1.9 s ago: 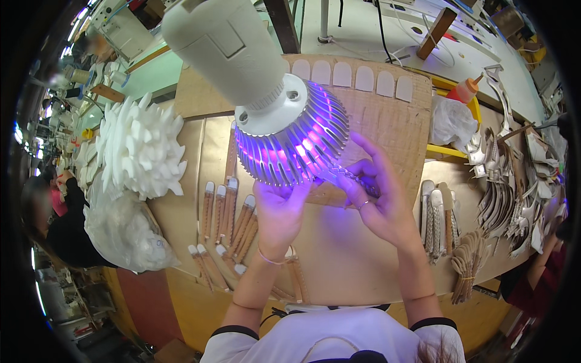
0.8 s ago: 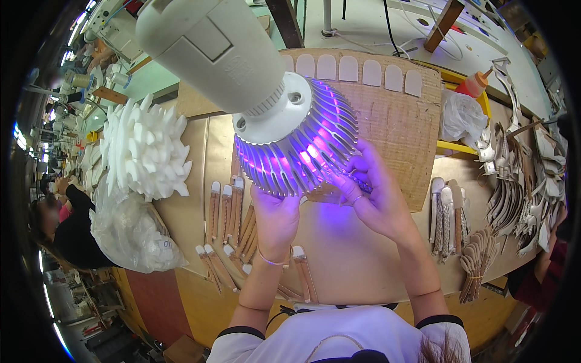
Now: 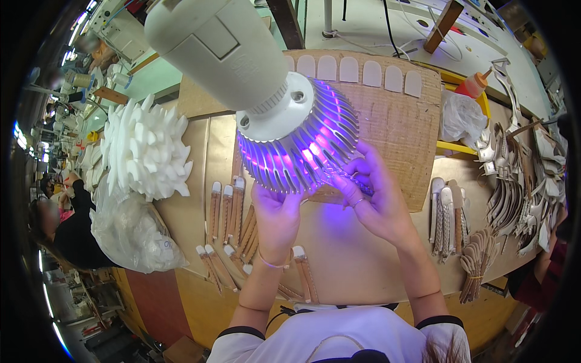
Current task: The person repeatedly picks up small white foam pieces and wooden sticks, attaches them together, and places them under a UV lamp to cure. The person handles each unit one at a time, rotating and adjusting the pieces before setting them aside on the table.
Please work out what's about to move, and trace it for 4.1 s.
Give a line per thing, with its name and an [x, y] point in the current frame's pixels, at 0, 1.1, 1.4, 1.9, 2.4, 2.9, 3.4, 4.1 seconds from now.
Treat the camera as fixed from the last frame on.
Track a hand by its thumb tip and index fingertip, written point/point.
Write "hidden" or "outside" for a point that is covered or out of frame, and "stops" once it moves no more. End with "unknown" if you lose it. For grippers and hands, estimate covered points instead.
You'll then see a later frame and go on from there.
braided strap with rounded tip: [348, 180] [339, 188] [339, 189] [344, 185] [349, 186] [353, 197] [348, 225] [463, 230]
braided strap with rounded tip: [236, 158] [236, 158] [236, 158] [236, 158] [236, 158] [236, 158] [236, 158] [242, 136]
small white rounded foam piece: hidden [318, 179] [320, 180] [325, 169] [332, 162] [332, 176] [319, 200] hidden
left hand: [298, 176]/[282, 152] [306, 179]/[298, 179] [310, 174]/[306, 177] [313, 164]/[314, 162] [308, 162]/[322, 145] [343, 183]/[341, 164] [295, 206]/[290, 184] [243, 134]/[233, 125]
right hand: [338, 181]/[345, 140] [334, 193]/[342, 150] [335, 194]/[343, 150] [339, 191]/[338, 172] [355, 195]/[349, 188] [353, 210]/[348, 206] [365, 242]/[365, 237] [457, 240]/[471, 221]

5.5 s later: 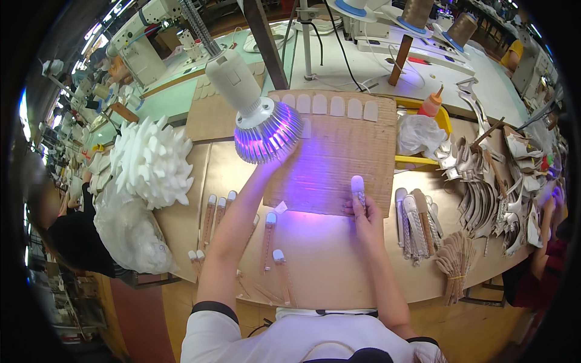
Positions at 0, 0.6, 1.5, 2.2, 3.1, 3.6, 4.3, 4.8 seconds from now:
braided strap with rounded tip: [360, 198] [354, 194] [315, 179] [303, 179] [303, 179] [303, 179] [303, 181] [303, 192]
small white rounded foam piece: [304, 128] [289, 169] [299, 163] [286, 171] [287, 172] [286, 171] [288, 173] [288, 178]
left hand: [299, 123]/[293, 120] [280, 165]/[280, 160] [289, 165]/[284, 158] [281, 175]/[268, 154] [280, 176]/[267, 159] [279, 176]/[266, 158] [281, 171]/[282, 162] [283, 176]/[283, 169]
right hand: [354, 199]/[350, 198] [351, 196]/[348, 196] [316, 186]/[321, 157] [300, 182]/[308, 158] [301, 182]/[309, 156] [301, 183]/[310, 155] [299, 185]/[312, 155] [297, 194]/[310, 160]

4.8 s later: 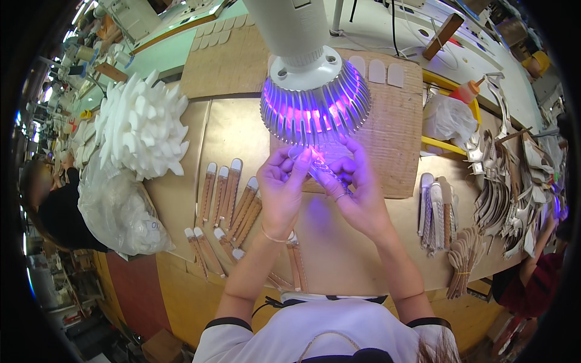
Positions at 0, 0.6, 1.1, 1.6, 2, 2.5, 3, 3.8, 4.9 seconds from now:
braided strap with rounded tip: [330, 174] [318, 210] [448, 221] [445, 216] hidden hidden hidden hidden hidden
braided strap with rounded tip: [296, 262] [296, 262] [296, 262] [296, 262] [299, 261] [338, 258] [379, 217] [373, 195] [344, 154]
small white rounded foam piece: [314, 157] [294, 191] hidden hidden hidden hidden hidden hidden hidden
small white rounded foam piece: hidden hidden [294, 99] [294, 99] [294, 99] [294, 99] [302, 107] [315, 121] [321, 145]
left hand: [306, 153]/[304, 143] [308, 197]/[307, 184] [276, 199]/[273, 186] [204, 189]/[198, 183] [307, 238]/[296, 225] [337, 233]/[336, 209] [296, 95]/[279, 75] [319, 113]/[315, 100] [305, 151]/[287, 126]
right hand: [323, 177]/[339, 136] [329, 226]/[334, 224] [458, 225]/[474, 211] [430, 224]/[443, 206] [404, 230]/[417, 209] [342, 246]/[339, 226] [376, 211]/[368, 207] [372, 185]/[369, 186] [338, 156]/[334, 160]

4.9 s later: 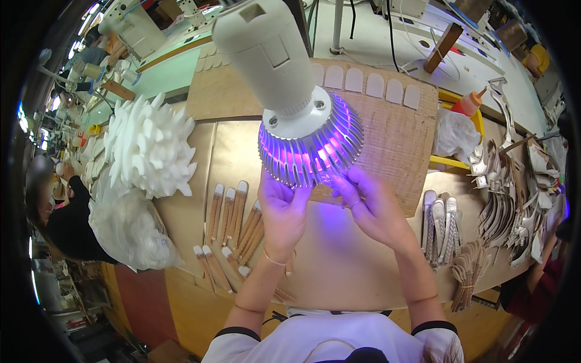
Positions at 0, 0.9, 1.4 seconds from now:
left hand: [307, 176]/[289, 151] [304, 182]/[293, 162] [300, 184]/[292, 164]

